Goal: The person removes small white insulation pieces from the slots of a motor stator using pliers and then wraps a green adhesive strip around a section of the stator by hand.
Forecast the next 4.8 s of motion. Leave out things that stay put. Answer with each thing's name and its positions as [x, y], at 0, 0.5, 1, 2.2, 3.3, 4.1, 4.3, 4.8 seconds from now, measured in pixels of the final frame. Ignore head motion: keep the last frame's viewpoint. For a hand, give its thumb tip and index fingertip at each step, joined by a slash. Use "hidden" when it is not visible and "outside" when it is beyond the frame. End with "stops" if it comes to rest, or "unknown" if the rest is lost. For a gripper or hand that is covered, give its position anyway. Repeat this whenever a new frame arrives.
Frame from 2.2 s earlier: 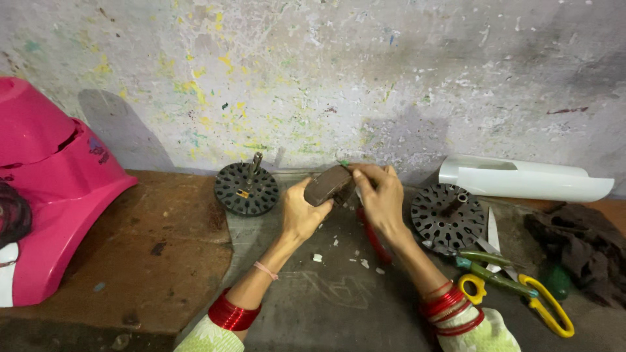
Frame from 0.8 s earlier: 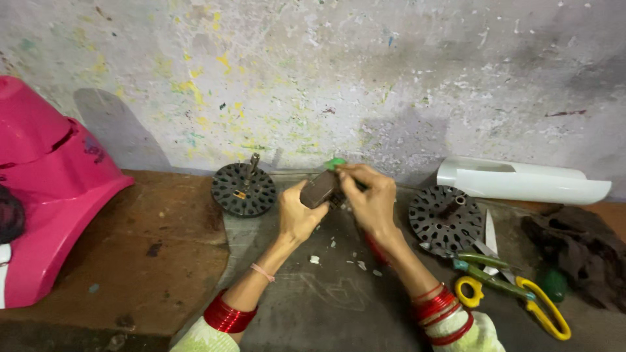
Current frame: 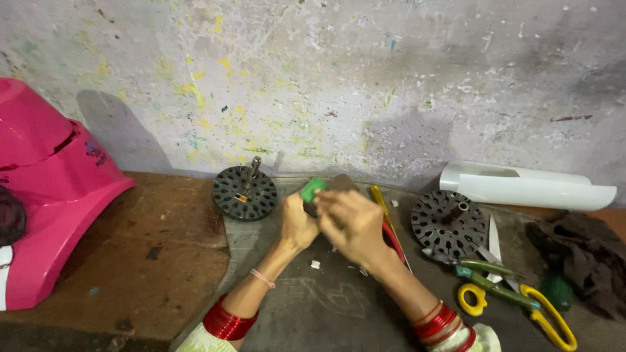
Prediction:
rusty brown ring-shaped motor stator: [331, 195] [331, 194] [324, 197] [318, 191] [323, 197] stops
green-backed sandpaper strip: [319, 194] [316, 193] [346, 179] [326, 178] [352, 175] [360, 179] [355, 178] [354, 176]
left hand: [329, 204]/[326, 190] [327, 204]/[322, 199] [327, 210]/[323, 201] [321, 202]/[315, 193] [311, 205]/[303, 178] [326, 192]/[318, 177] [318, 187]/[317, 178] [331, 197]/[324, 182]
right hand: [325, 207]/[322, 204] [322, 212]/[320, 206] [349, 186]/[343, 182] [330, 189]/[328, 187] [357, 183]/[353, 176] [358, 179]/[355, 174] [353, 182]/[354, 176] [352, 176]/[350, 177]

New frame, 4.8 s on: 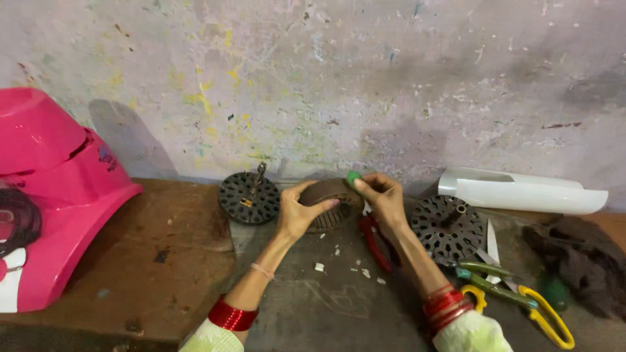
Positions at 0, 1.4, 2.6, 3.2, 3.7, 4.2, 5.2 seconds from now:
green-backed sandpaper strip: [358, 183] [363, 180] [364, 192] [376, 181] [355, 186] [336, 189] [356, 186]
right hand: [356, 183]/[354, 183] [359, 177]/[357, 180] [370, 226]/[351, 175] [380, 183]/[375, 171] [358, 188]/[352, 176] [341, 194]/[333, 182] [349, 193]/[353, 170]

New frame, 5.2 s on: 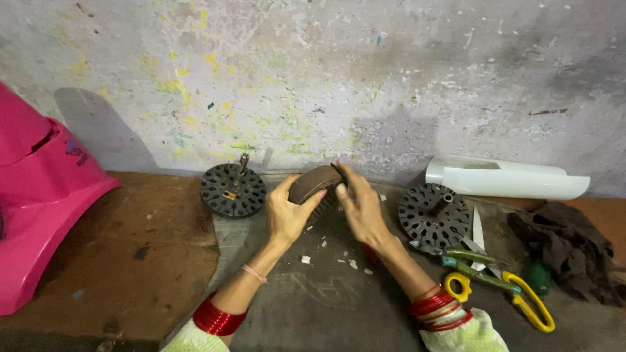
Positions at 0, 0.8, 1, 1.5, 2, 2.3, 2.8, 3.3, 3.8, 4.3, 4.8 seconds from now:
green-backed sandpaper strip: [343, 178] [330, 187] [336, 181] [316, 191] [309, 196] [337, 180] [338, 180] [333, 179] [350, 177] [351, 188] [348, 193]
left hand: [321, 192]/[309, 179] [321, 193]/[310, 181] [322, 193]/[307, 179] [317, 194]/[309, 179] [308, 192]/[309, 175] [319, 193]/[307, 180] [319, 192]/[307, 180] [319, 192]/[308, 180] [322, 193]/[307, 180] [316, 188]/[310, 179] [302, 178]/[307, 187]
right hand: [336, 185]/[340, 162] [321, 192]/[320, 170] [328, 187]/[325, 170] [311, 201]/[307, 187] [306, 210]/[301, 191] [328, 185]/[327, 167] [331, 183]/[330, 166] [327, 184]/[325, 168] [352, 174]/[345, 170] [334, 197]/[339, 176] [326, 199]/[333, 181]

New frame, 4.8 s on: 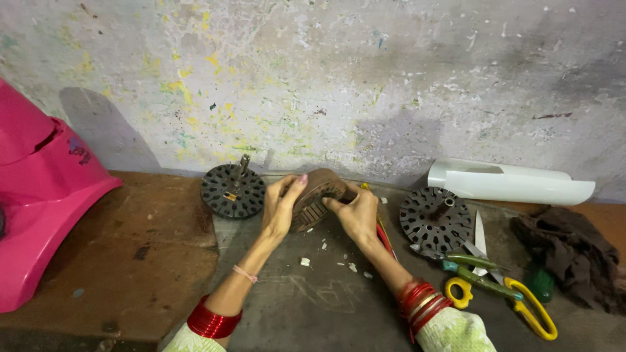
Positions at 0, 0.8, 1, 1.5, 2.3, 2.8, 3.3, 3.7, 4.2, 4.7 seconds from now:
green-backed sandpaper strip: [349, 195] [339, 178] [313, 190] [308, 191] [330, 181] [340, 181] [342, 179] [342, 180] [347, 184] [321, 182]
left hand: [303, 178]/[308, 187] [325, 200]/[313, 178] [321, 196]/[313, 175] [319, 196]/[314, 180] [320, 198]/[315, 181] [321, 198]/[314, 180] stops
right hand: [327, 200]/[334, 182] [344, 201]/[336, 167] [334, 207]/[308, 189] [331, 213]/[306, 194] [350, 199]/[322, 177] [356, 204]/[335, 173] [358, 201]/[339, 170] [360, 199]/[342, 170] [360, 198]/[343, 172] [342, 199]/[318, 180]

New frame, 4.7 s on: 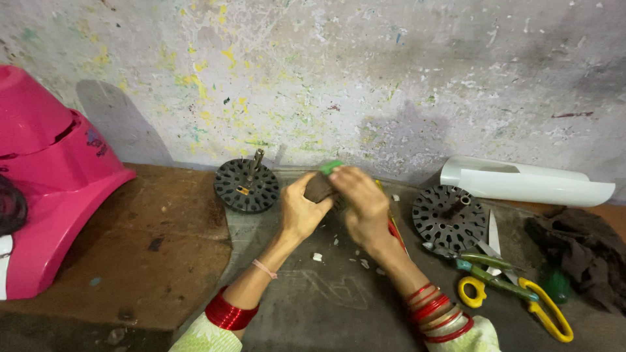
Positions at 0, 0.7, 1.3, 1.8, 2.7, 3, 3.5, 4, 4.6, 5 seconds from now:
green-backed sandpaper strip: [337, 176] [352, 175] [351, 174] [319, 189] [323, 180] [340, 170] [337, 174] [333, 175] [319, 188] [318, 187]
left hand: [333, 194]/[325, 177] [333, 194]/[324, 175] [335, 195]/[327, 176] [326, 189]/[326, 180] [325, 197]/[311, 154] [336, 197]/[303, 151] [330, 197]/[302, 147] [331, 194]/[308, 148] [329, 190]/[326, 177] [329, 191]/[325, 175]
right hand: [358, 194]/[334, 174] [370, 189]/[348, 168] [368, 195]/[349, 168] [337, 211]/[313, 194] [333, 197]/[314, 184] [350, 192]/[332, 167] [352, 200]/[325, 176] [351, 198]/[326, 178] [325, 207]/[310, 195] [328, 207]/[310, 195]

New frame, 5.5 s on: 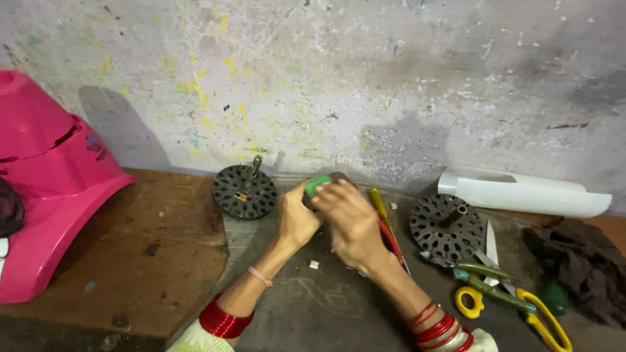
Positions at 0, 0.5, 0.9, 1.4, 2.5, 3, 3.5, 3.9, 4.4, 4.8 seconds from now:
green-backed sandpaper strip: [323, 193] [317, 199] [326, 196] [312, 204] [325, 198] [325, 200] [330, 195] [325, 203] [322, 208] [340, 199]
right hand: [331, 208]/[316, 198] [330, 217]/[310, 201] [334, 207]/[320, 192] [328, 225]/[308, 205] [325, 212]/[316, 193] [327, 214]/[317, 198] [330, 206]/[318, 189] [333, 219]/[317, 202] [333, 226]/[316, 207] [340, 206]/[328, 192]

